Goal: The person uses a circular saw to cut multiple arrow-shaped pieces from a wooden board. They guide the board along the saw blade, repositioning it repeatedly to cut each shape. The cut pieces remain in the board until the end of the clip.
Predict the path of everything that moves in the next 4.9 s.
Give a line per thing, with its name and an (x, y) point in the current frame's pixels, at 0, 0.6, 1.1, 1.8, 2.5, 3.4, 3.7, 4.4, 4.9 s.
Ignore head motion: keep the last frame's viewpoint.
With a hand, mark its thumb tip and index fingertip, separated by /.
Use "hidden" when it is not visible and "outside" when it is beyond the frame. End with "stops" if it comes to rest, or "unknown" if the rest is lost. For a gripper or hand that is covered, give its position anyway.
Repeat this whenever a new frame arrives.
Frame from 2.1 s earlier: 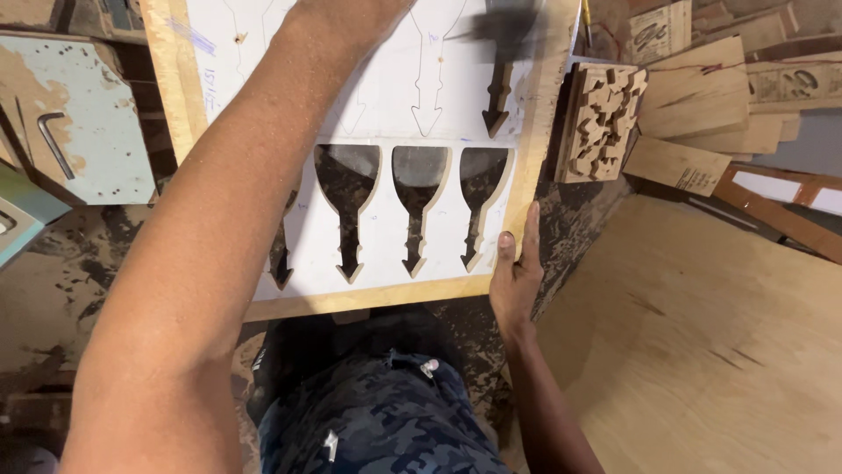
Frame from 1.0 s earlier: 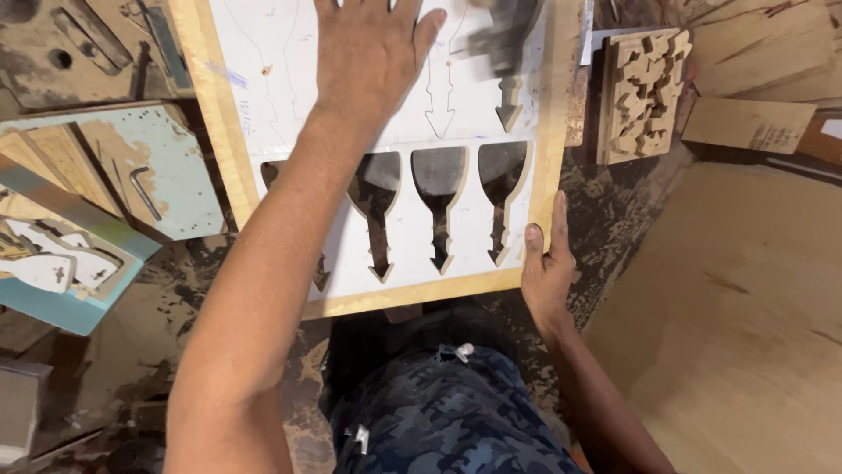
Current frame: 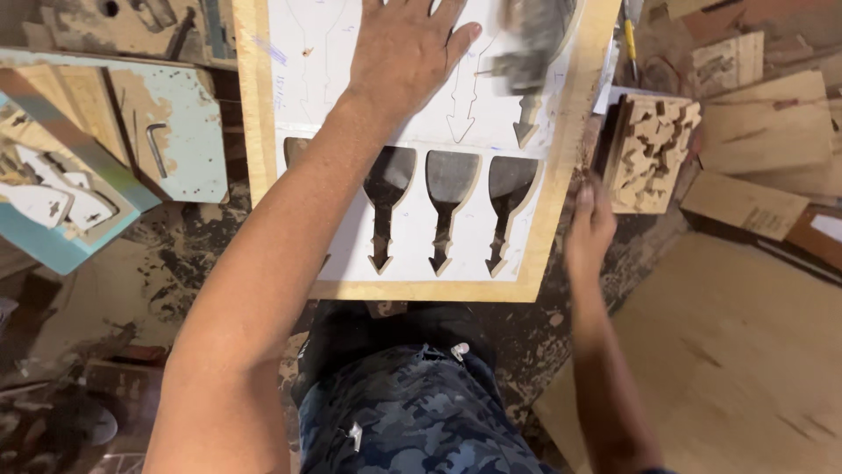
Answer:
wooden board with white paper template and arrow cutouts: (414, 142) (424, 158) (420, 156) (340, 191) (415, 170) (277, 220) (284, 250) (337, 190) (313, 286)
left hand: (473, 25)/outside (455, 31)/outside (474, 24)/(450, 16) (210, 107)/(197, 103) (124, 162)/(98, 164) (432, 127)/(416, 85) (409, 124)/(405, 111) (165, 209)/(155, 184) (195, 243)/(237, 230)
right hand: (585, 189)/(588, 169) (569, 117)/(572, 91) (417, 282)/(393, 274) (419, 308)/(377, 287) (422, 249)/(394, 248) (358, 160)/(365, 149) (429, 155)/(413, 122) (490, 84)/(512, 19) (419, 290)/(405, 247)

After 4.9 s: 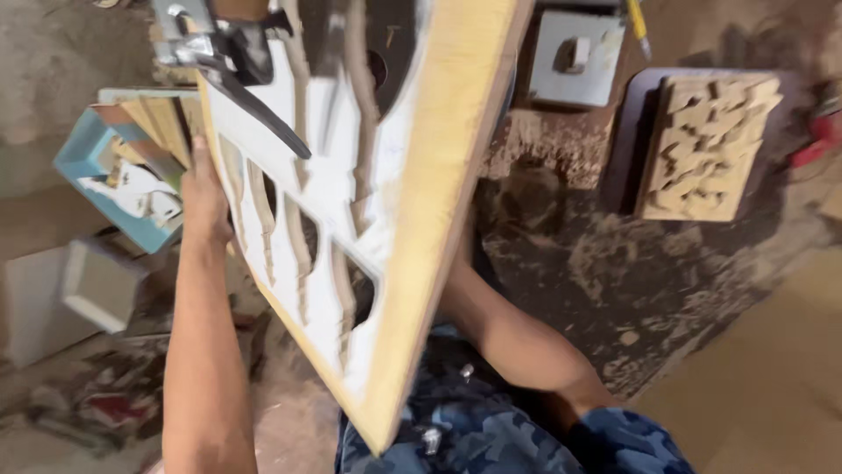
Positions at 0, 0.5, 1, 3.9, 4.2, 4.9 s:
wooden board with white paper template and arrow cutouts: (309, 211) (174, 223) (186, 176) (542, 104) (542, 104) outside
left hand: (204, 145)/(240, 157) (259, 141)/(295, 158) (260, 130)/(296, 149) (549, 48)/(549, 40) (499, 192)/(500, 175) (361, 174)/(330, 130)
right hand: (428, 185)/(417, 158) (278, 89)/(264, 98) (294, 48)/(285, 45) (746, 29)/outside outside (504, 222)/(495, 213)

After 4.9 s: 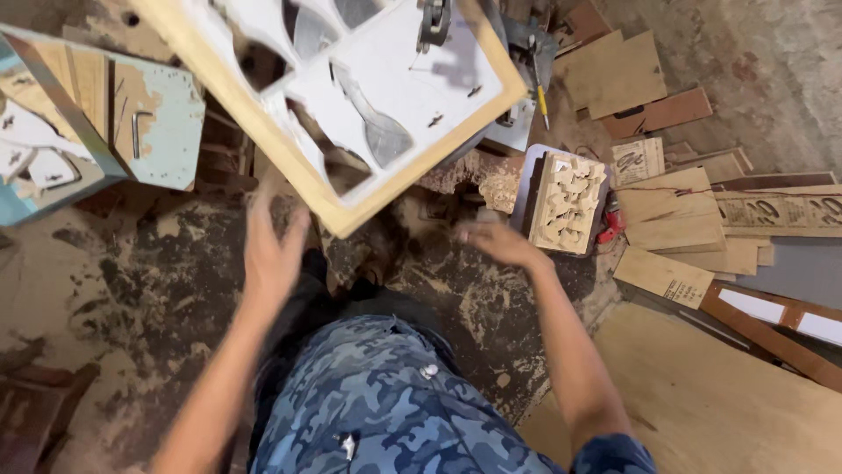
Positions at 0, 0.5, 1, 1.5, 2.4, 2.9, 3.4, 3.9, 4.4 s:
wooden board with white paper template and arrow cutouts: (329, 53) (377, 52) (386, 51) (385, 48) (387, 47) (387, 47) (389, 44) (391, 33) (391, 43)
left hand: (303, 213)/(272, 176) (366, 157)/(366, 87) (379, 133)/(383, 80) stops
right hand: (465, 238)/(457, 230) (524, 113)/(517, 110) (492, 103)/(507, 77) (491, 100)/(511, 75) stops

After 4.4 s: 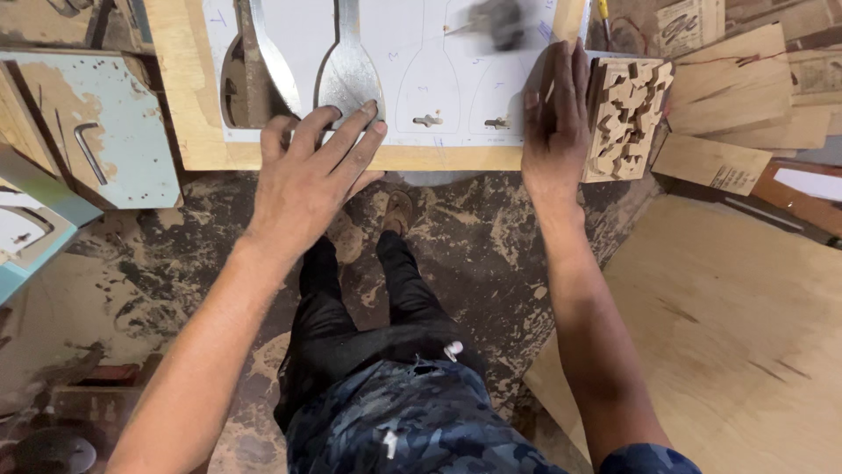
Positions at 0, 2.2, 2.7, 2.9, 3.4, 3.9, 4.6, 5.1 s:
wooden board with white paper template and arrow cutouts: (379, 66) (445, 69) (444, 67) (443, 68) (445, 64) (440, 60) (418, 59) (365, 52)
left hand: (379, 182)/(382, 122) (327, 44)/(319, 21) unknown
right hand: (537, 94)/(565, 50) (455, 157)/(497, 115) (459, 146)/(499, 103) (465, 142)/(502, 96) (470, 137)/(502, 93) (473, 134)/(503, 92) (492, 113)/(510, 74) (499, 98)/(514, 60)

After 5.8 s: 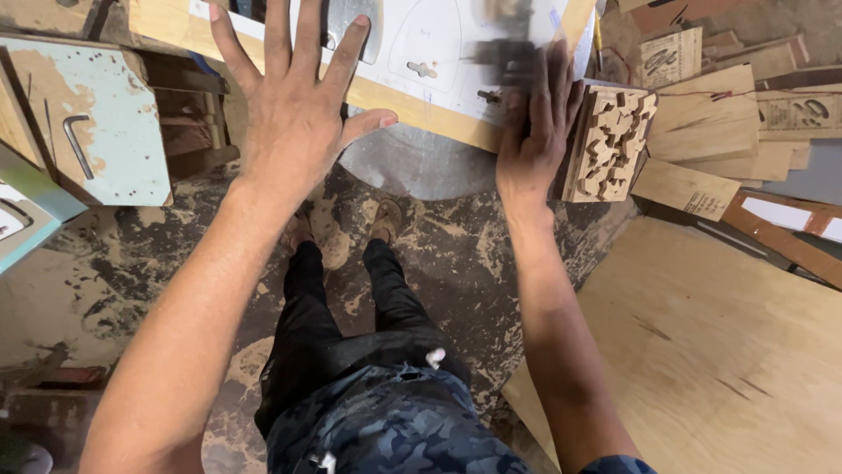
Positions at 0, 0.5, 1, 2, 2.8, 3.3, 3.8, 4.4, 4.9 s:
wooden board with white paper template and arrow cutouts: (388, 46) (376, 50) (371, 36) (359, 30) (269, 60) (230, 55) (269, 83) (269, 88) (254, 94)
left hand: (394, 123)/(359, 21) (403, 117)/(356, 14) (404, 124)/(352, 22) (407, 119)/(367, 38) unknown
right hand: (522, 96)/(533, 68) (529, 88)/(532, 60) (540, 89)/(557, 28) (502, 73)/(554, 28) (449, 104)/(511, 40) (472, 94)/(512, 43) (485, 83)/(496, 69) (477, 60)/(479, 47) (465, 63)/(471, 34)

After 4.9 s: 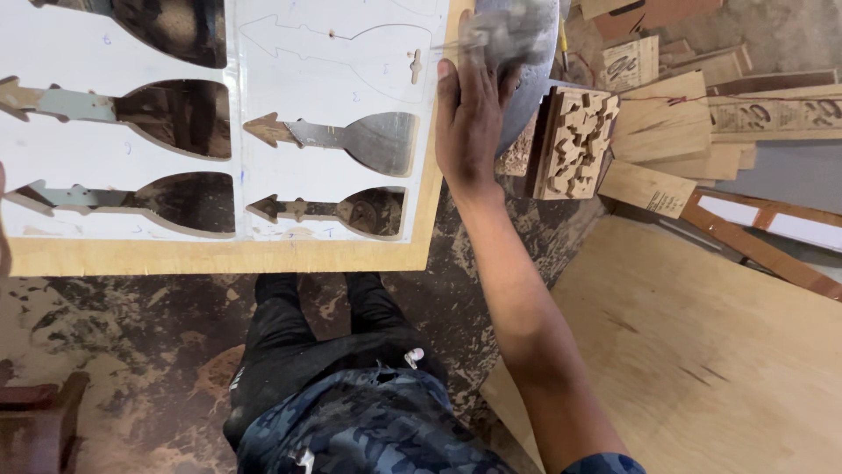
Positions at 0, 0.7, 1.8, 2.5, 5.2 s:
wooden board with white paper template and arrow cutouts: (237, 99) (241, 83) (245, 74) (246, 73) (407, 183)
left hand: (26, 172)/(30, 155) (24, 170)/(30, 156) (12, 143)/(21, 139) (7, 140)/(20, 133) (431, 4)/(396, 11)
right hand: (448, 67)/(454, 39) (459, 52)/(458, 32) (459, 48)/(470, 20) (464, 39)/(475, 26) (499, 297)/(518, 271)

